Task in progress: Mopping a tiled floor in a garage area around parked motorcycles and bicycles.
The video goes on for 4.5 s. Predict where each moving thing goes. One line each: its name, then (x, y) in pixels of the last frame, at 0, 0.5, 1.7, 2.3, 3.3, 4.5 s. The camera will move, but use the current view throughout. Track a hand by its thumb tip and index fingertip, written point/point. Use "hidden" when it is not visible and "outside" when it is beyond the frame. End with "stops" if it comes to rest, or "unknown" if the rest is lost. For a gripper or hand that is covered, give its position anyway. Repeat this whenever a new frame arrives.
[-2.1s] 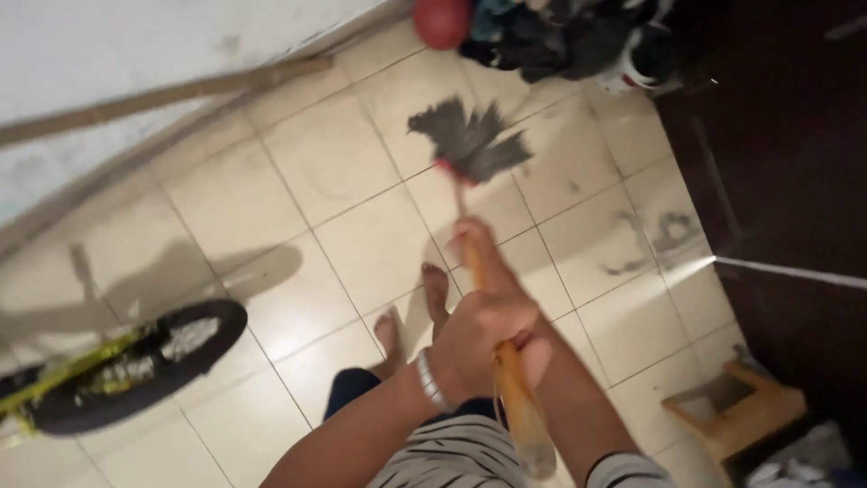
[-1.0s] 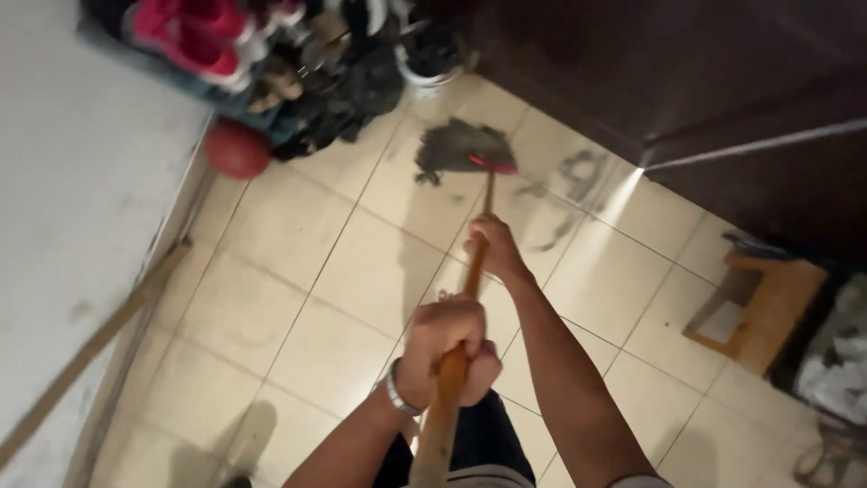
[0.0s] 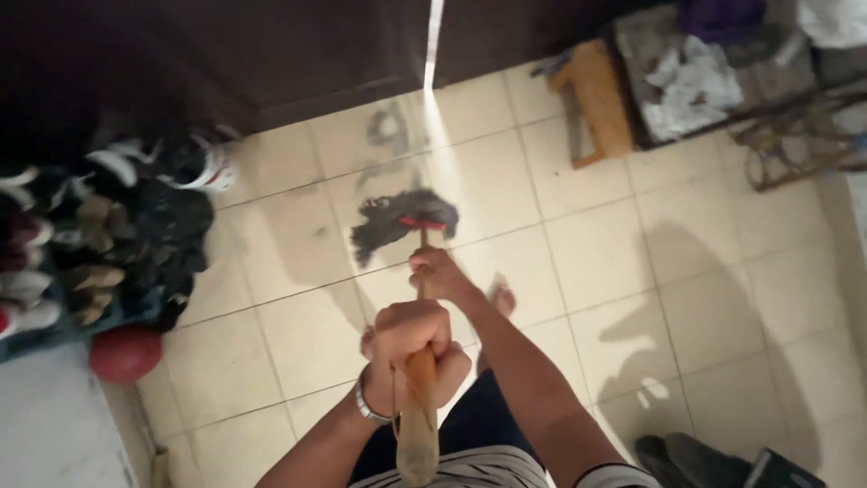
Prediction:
string mop with wooden handle and red clamp: (423, 278) (674, 248) outside outside outside outside
left hand: (443, 348)/(421, 359) (802, 285)/(793, 287) outside outside outside outside
right hand: (413, 277)/(425, 274) (598, 256)/(612, 258) (854, 223)/(866, 224) outside outside outside

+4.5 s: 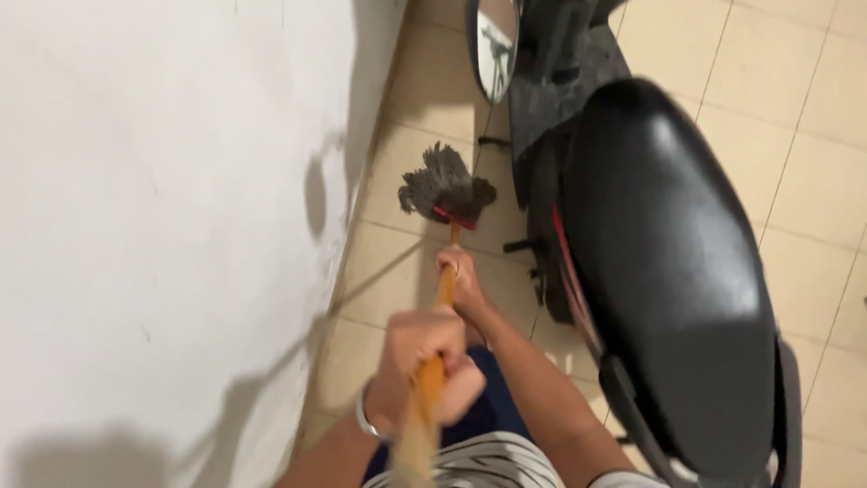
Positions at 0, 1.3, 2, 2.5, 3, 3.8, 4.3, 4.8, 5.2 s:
string mop with wooden handle and red clamp: (448, 275) outside outside outside outside outside outside outside outside
left hand: (463, 360)/(433, 366) outside outside outside outside outside outside outside outside
right hand: (438, 270)/(446, 271) outside outside outside outside outside outside outside outside

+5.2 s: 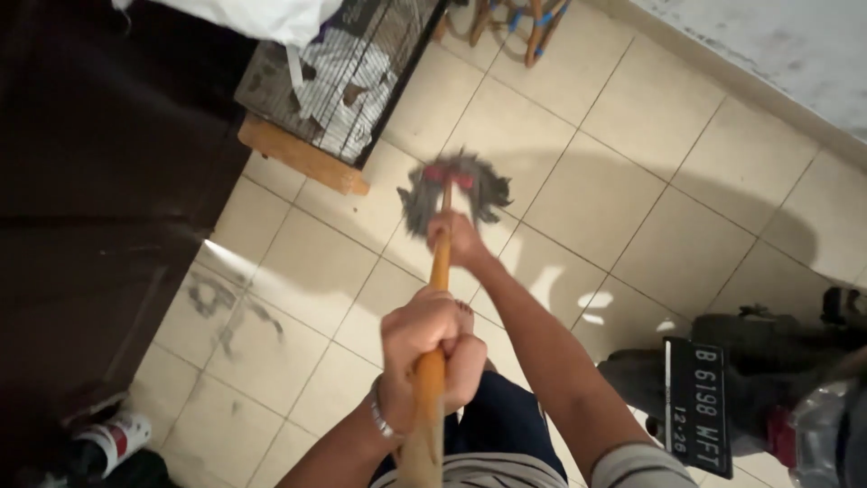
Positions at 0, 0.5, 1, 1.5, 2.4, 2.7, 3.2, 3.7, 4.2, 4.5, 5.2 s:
string mop with wooden handle and red clamp: (443, 245) (446, 293) (459, 260) outside outside outside outside outside outside outside outside
left hand: (462, 326)/(429, 357) (488, 371)/(461, 398) (477, 375)/(461, 393) outside outside outside outside outside outside outside outside
right hand: (432, 241)/(440, 248) (425, 283)/(434, 283) (451, 250)/(457, 253) (390, 436)/(402, 436) (509, 449)/(518, 456) outside (515, 476)/(526, 483) outside outside outside outside

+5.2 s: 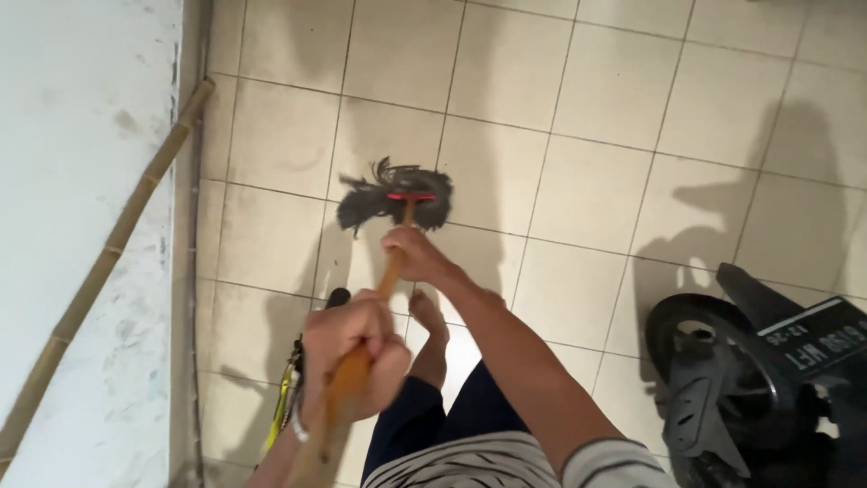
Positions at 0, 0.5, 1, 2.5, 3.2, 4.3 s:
string mop with wooden handle and red clamp: (397, 259) (549, 262) (568, 288) (717, 383) outside outside
left hand: (396, 340)/(377, 358) (570, 364)/(556, 372) (617, 360)/(596, 380) outside outside outside
right hand: (395, 258)/(399, 259) (523, 250)/(530, 249) (526, 282)/(532, 278) (636, 340)/(648, 344) (652, 427)/(659, 432) outside

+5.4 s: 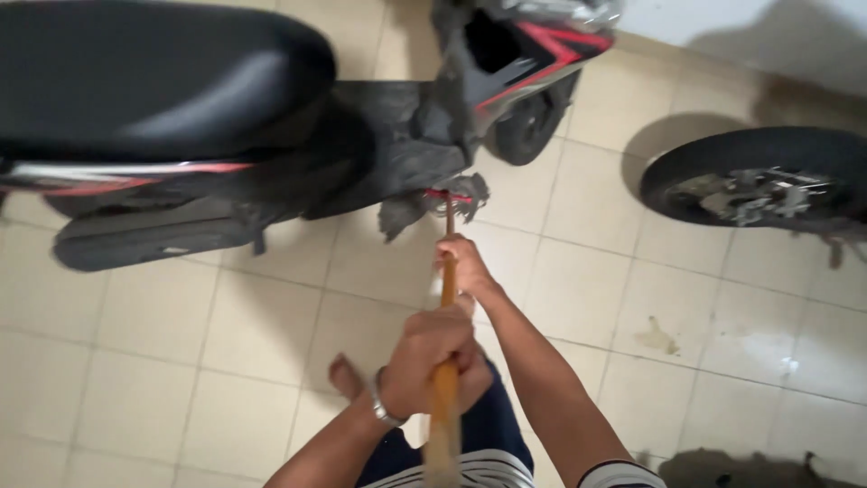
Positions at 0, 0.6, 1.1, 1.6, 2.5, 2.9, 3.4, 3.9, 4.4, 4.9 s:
string mop with wooden handle and red clamp: (450, 266) (635, 265) (782, 113) (841, 165) outside outside outside outside outside outside
left hand: (472, 361)/(450, 371) (734, 347)/(722, 348) outside outside outside outside outside outside outside outside
right hand: (443, 267)/(447, 267) (584, 260)/(586, 263) (690, 133)/(699, 137) (725, 182)/(734, 187) outside outside outside outside outside outside

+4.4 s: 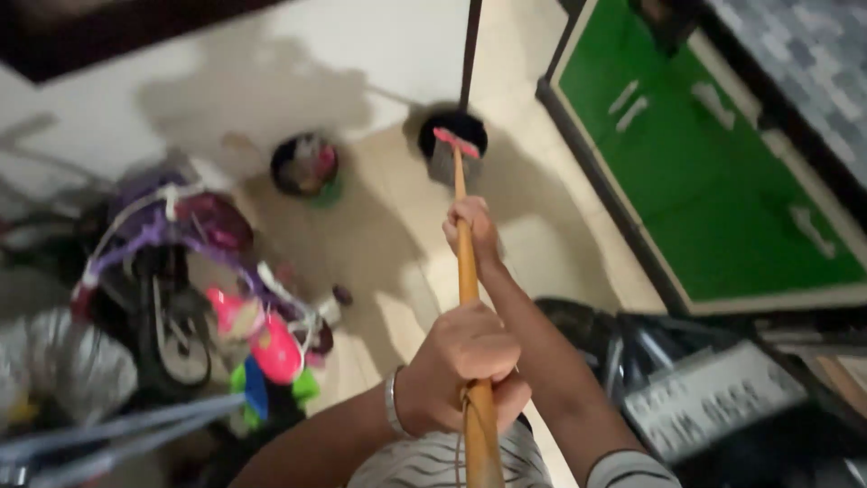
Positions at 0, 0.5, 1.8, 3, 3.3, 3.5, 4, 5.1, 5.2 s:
string mop with wooden handle and red clamp: (465, 233) (453, 72) (465, 89) (452, 130) (442, 137) (438, 135) (448, 127) (454, 119) (455, 109)
left hand: (508, 366)/(473, 375) (472, 46)/(456, 38) (447, 65)/(457, 67) (450, 110)/(449, 119) (446, 125)/(444, 133) (443, 126)/(438, 131) (448, 86)/(445, 99) (450, 99)/(447, 106) (454, 92)/(449, 113)
right hand: (452, 218)/(454, 225) (445, 115)/(450, 118) (456, 87)/(458, 82) (451, 129)/(443, 141) (449, 115)/(449, 129) (452, 98)/(447, 117) (442, 110)/(441, 117) (448, 113)/(449, 122) (451, 98)/(452, 108)

